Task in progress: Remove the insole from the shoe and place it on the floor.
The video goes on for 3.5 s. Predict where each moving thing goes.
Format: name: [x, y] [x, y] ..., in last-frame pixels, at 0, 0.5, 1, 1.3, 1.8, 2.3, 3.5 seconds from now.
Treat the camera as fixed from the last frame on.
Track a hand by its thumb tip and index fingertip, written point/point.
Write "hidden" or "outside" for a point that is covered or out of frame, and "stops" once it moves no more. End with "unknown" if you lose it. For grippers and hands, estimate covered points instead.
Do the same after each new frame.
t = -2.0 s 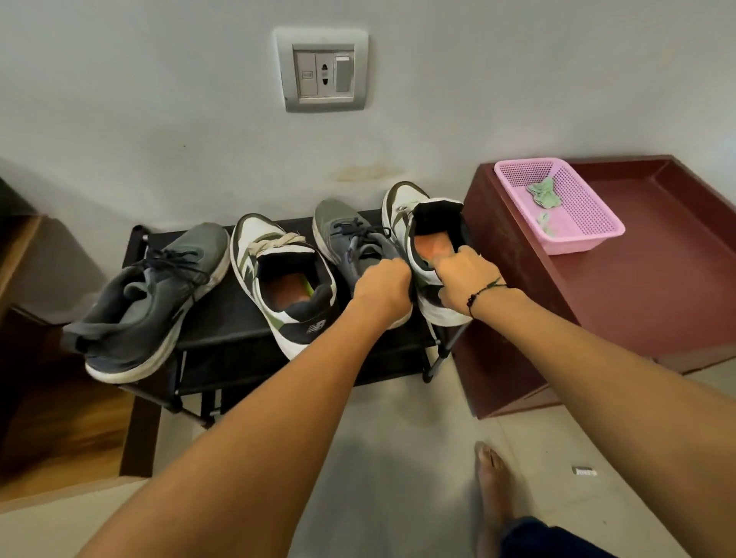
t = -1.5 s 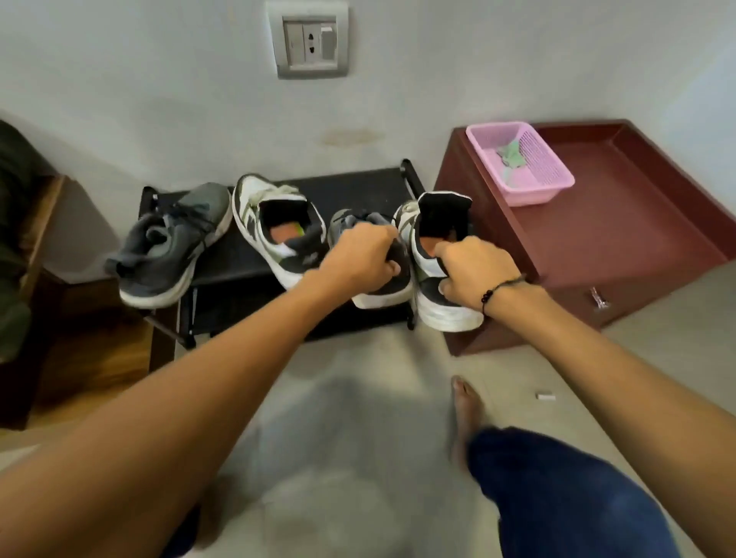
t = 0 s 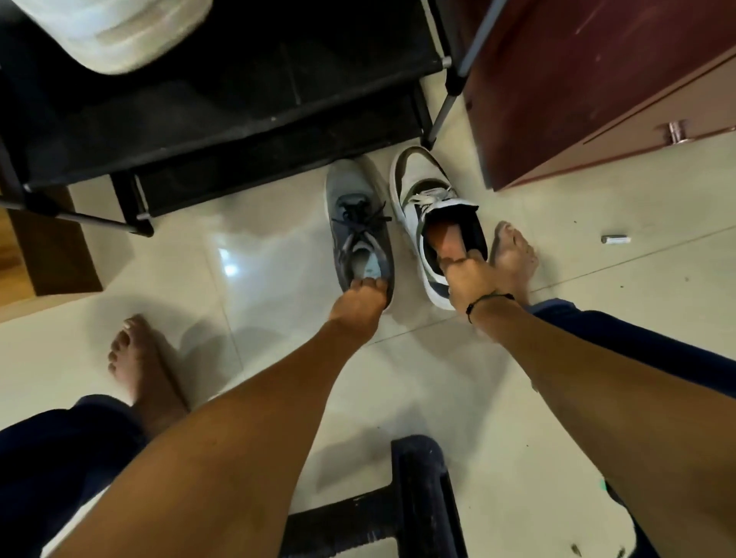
gray sneaker with dark laces: [359, 230] [353, 232] [353, 247] stops
white and green sneaker: hidden [433, 217] [436, 231] stops
gray sneaker with dark laces: outside outside outside outside outside outside [170, 346]
white and green sneaker: [121, 29] [121, 29] [121, 29] outside outside outside [299, 279]
left hand: [366, 301]/[375, 279] [374, 308]/[371, 285] outside unknown

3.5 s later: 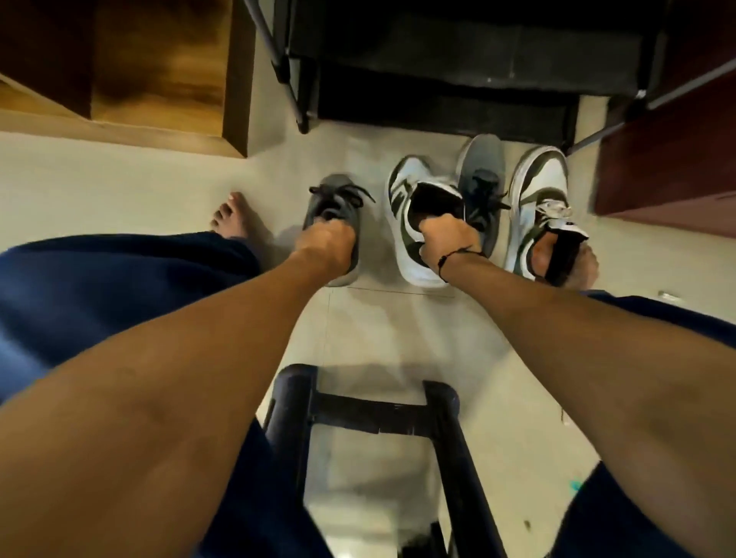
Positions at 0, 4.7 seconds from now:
gray sneaker with dark laces: [333, 221] [330, 196]
white and green sneaker: [420, 219] [422, 194]
left hand: [344, 243]/[341, 228] [327, 249]/[350, 234]
right hand: [431, 239]/[428, 234] [350, 244]/[361, 239]

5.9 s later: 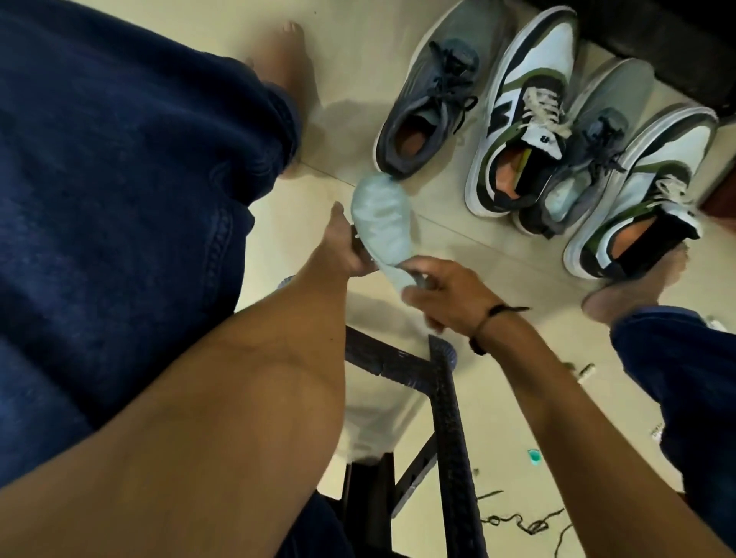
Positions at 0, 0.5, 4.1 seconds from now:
white and green sneaker: [524, 115] [524, 115] [535, 105]
pale blue-gray insole: [388, 236] [362, 222] [371, 207]
orange insole: [509, 170] [509, 170] [566, 217]
left hand: [342, 205]/[390, 222] [371, 250]/[368, 258] [502, 176]/[535, 193]
right hand: [401, 292]/[389, 267] [396, 305]/[383, 294] [542, 260]/[583, 271]

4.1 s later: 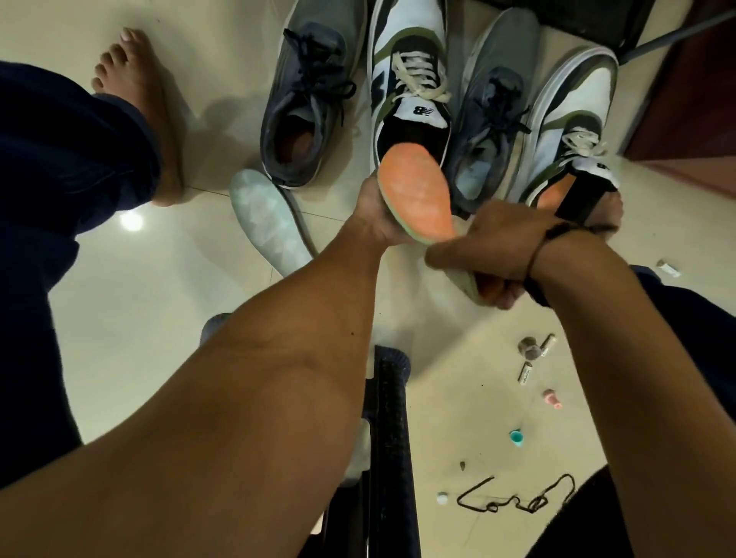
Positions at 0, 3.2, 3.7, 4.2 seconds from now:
gray sneaker with dark laces: [492, 115] hidden hidden [467, 102]
white and green sneaker: [409, 81] [405, 95] stops
orange insole: [425, 209] [338, 219] stops
pale blue-gray insole: [471, 177] [479, 188] [495, 197] [518, 247]
right hand: [424, 258]/[466, 264] [474, 223]/[480, 217] [497, 237]/[508, 230] [523, 326]/[523, 316]

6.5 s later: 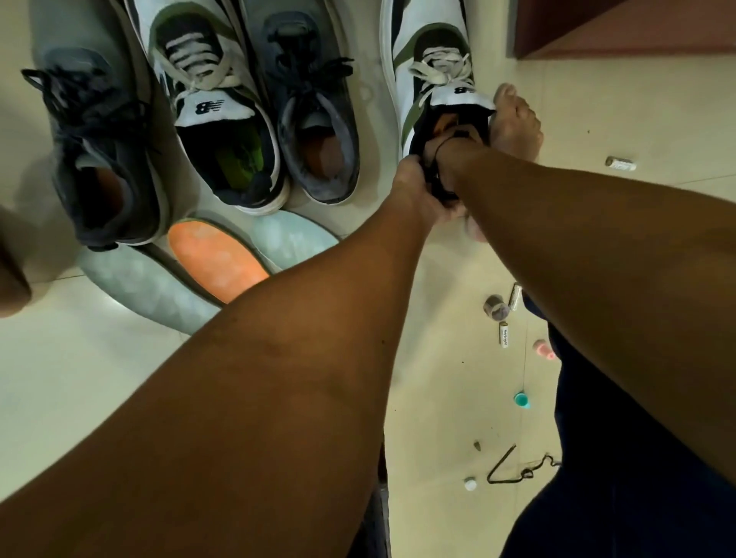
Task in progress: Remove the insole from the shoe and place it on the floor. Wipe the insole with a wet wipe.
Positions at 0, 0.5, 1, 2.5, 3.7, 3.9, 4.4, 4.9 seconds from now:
white and green sneaker: hidden hidden [442, 84] [437, 63] stops
orange insole: [444, 124] [452, 145] [459, 162] [410, 282] hidden hidden hidden hidden

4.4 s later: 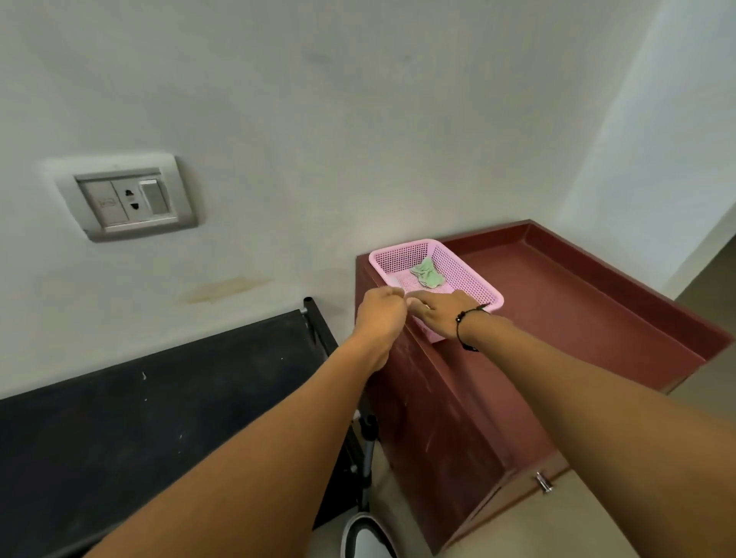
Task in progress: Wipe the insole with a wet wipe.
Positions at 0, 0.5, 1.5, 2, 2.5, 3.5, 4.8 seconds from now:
pale green wet wipe: [434, 313] [426, 307] hidden hidden outside outside outside
right hand: [406, 297]/[403, 298] [426, 288]/[430, 305] unknown

